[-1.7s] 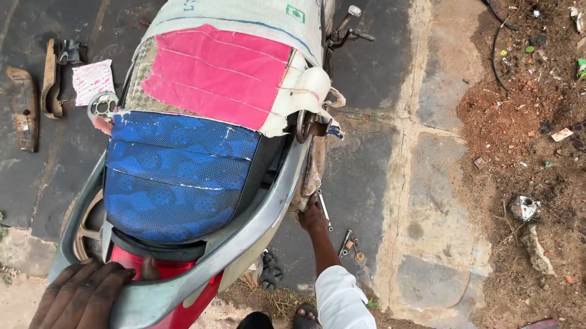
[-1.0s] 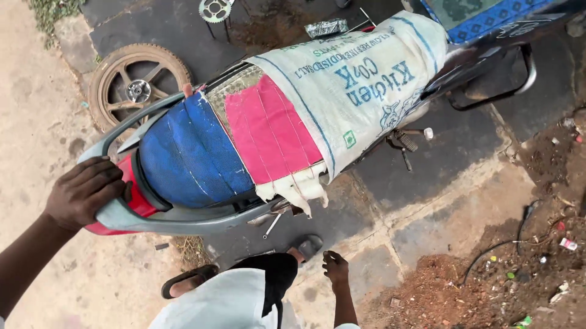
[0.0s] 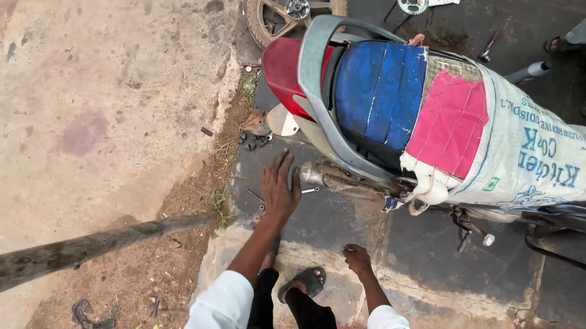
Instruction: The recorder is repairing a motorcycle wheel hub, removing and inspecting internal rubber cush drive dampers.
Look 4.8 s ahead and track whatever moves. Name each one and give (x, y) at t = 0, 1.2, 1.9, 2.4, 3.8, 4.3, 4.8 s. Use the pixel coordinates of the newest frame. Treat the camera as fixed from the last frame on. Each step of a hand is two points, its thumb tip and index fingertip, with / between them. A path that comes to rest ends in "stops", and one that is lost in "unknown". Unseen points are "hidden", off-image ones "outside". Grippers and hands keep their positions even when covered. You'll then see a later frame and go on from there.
metal chain adjuster with eyelet and threaded stem: hidden hidden hidden hidden (341, 145) (347, 164) (311, 186)
left hand: (295, 170)/(290, 155) (338, 154)/(334, 147) (338, 156)/(334, 147) (342, 154)/(335, 146) (344, 159)/(342, 151) (336, 166)/(335, 161) (303, 188)/(304, 184)
right hand: (341, 248)/(345, 247) (369, 169)/(373, 176) (370, 168)/(372, 177) (370, 165)/(372, 175) (372, 165)/(372, 173) (371, 167)/(372, 173) (318, 186)/(317, 177)

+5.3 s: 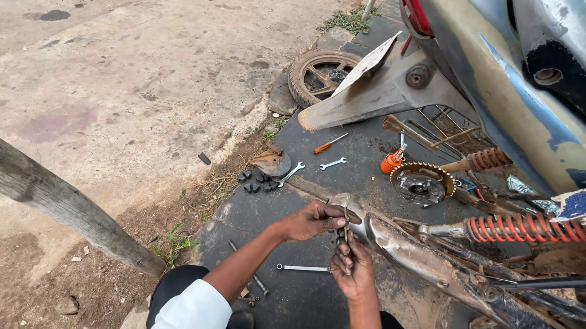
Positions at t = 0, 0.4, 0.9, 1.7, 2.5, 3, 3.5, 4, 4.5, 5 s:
left hand: (346, 225)/(357, 222) (339, 219)/(349, 219) (337, 219)/(342, 216) (329, 202)/(335, 213) (338, 210)/(347, 213) (339, 214)/(351, 218) (341, 214)/(346, 211) (341, 213)/(354, 216) (329, 202)/(343, 205) (335, 214)/(342, 215)
right hand: (353, 238)/(346, 236) (340, 231)/(335, 231) (345, 231)/(334, 238) (341, 229)/(339, 230) (338, 233)/(332, 231) (346, 233)/(341, 238) (343, 232)/(336, 233) (349, 236)/(344, 240) (338, 233)/(333, 231) (338, 234)/(332, 230)

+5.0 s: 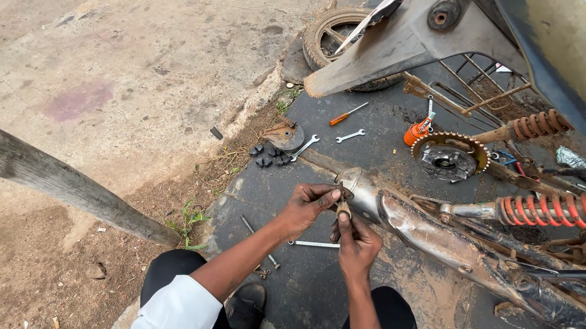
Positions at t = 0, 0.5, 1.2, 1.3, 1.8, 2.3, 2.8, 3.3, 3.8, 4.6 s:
metal chain adjuster with eyelet and threaded stem: (343, 207) (347, 214) (350, 207) (352, 208) (355, 208) (355, 212) (355, 208) (345, 209) (361, 210) (361, 213)
left hand: (339, 196)/(347, 197) (342, 202)/(360, 204) (342, 196)/(353, 192) (344, 196)/(356, 193) (346, 197)/(357, 196) (351, 201)/(361, 199) (352, 197)/(363, 196) stops
right hand: (343, 217)/(337, 212) (353, 226)/(341, 223) (349, 217)/(347, 214) (352, 220)/(358, 214) (359, 218)/(364, 210) (355, 226)/(349, 220) (355, 219)/(346, 219) (364, 215)/(346, 212) (370, 224)/(360, 222) (360, 221)/(360, 219)

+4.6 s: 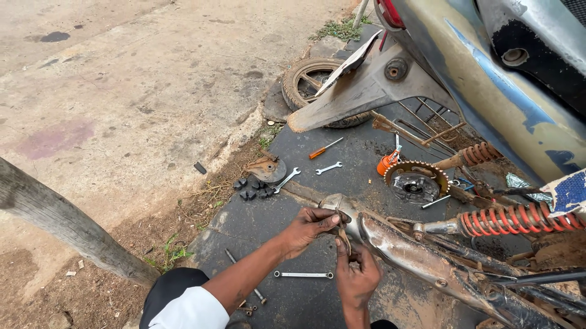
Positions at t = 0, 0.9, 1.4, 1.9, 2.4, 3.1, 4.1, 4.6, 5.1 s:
metal chain adjuster with eyelet and threaded stem: (343, 235) (343, 229) (345, 235) (342, 234) (345, 235) (344, 238) (347, 242) (354, 236) (356, 235)
left hand: (338, 220)/(346, 220) (341, 213)/(349, 216) (343, 216)/(353, 221) (344, 218)/(349, 221) (345, 218)/(348, 222) (346, 217)/(352, 226) (348, 218)/(356, 227) stops
right hand: (343, 242)/(343, 242) (340, 239)/(339, 238) (349, 242)/(344, 243) (344, 242)/(343, 241) (342, 242)/(338, 240) (354, 243)/(340, 241) (347, 248)/(342, 245) (357, 245)/(360, 242) (357, 246)/(366, 238)

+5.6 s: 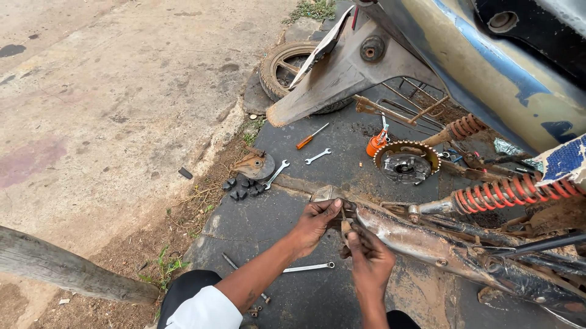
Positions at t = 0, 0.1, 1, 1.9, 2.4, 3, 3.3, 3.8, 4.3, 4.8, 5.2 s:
metal chain adjuster with eyelet and threaded stem: (346, 227) (343, 232) (379, 232) (414, 238) (407, 233) (391, 238) (404, 235) (397, 231) (403, 235) (397, 240) (395, 242)
left hand: (339, 203)/(349, 210) (344, 204)/(353, 214) (376, 202)/(384, 213) (413, 215)/(417, 224) (404, 210)/(409, 220) (400, 210)/(405, 223) (402, 212)/(406, 221) (398, 206)/(401, 217) (400, 211)/(404, 221) (400, 209)/(403, 219) (402, 213)/(406, 223)
right hand: (356, 231)/(359, 224) (358, 232)/(347, 230) (394, 243)/(399, 240) (419, 248)/(420, 242) (415, 245)/(416, 240) (404, 241)/(383, 247) (404, 242)/(416, 237) (405, 238)/(415, 227) (420, 241)/(414, 231) (413, 243)/(394, 238) (420, 242)/(404, 235)

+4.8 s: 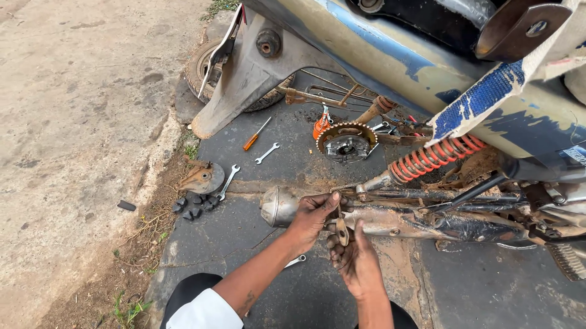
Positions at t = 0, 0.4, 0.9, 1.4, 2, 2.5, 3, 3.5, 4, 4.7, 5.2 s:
metal chain adjuster with eyelet and threaded stem: (342, 228) (339, 231) (340, 225) (346, 221) (352, 224) (348, 221) outside hidden hidden hidden outside
left hand: (338, 197)/(344, 205) (340, 201)/(347, 209) (332, 195)/(343, 202) (337, 198)/(345, 207) (327, 194)/(348, 207) (343, 206)/(348, 205) outside unknown
right hand: (356, 227)/(340, 226) (361, 225)/(348, 220) (346, 232)/(337, 223) (360, 229)/(344, 226) (354, 233)/(355, 225) (351, 237)/(357, 231) outside unknown

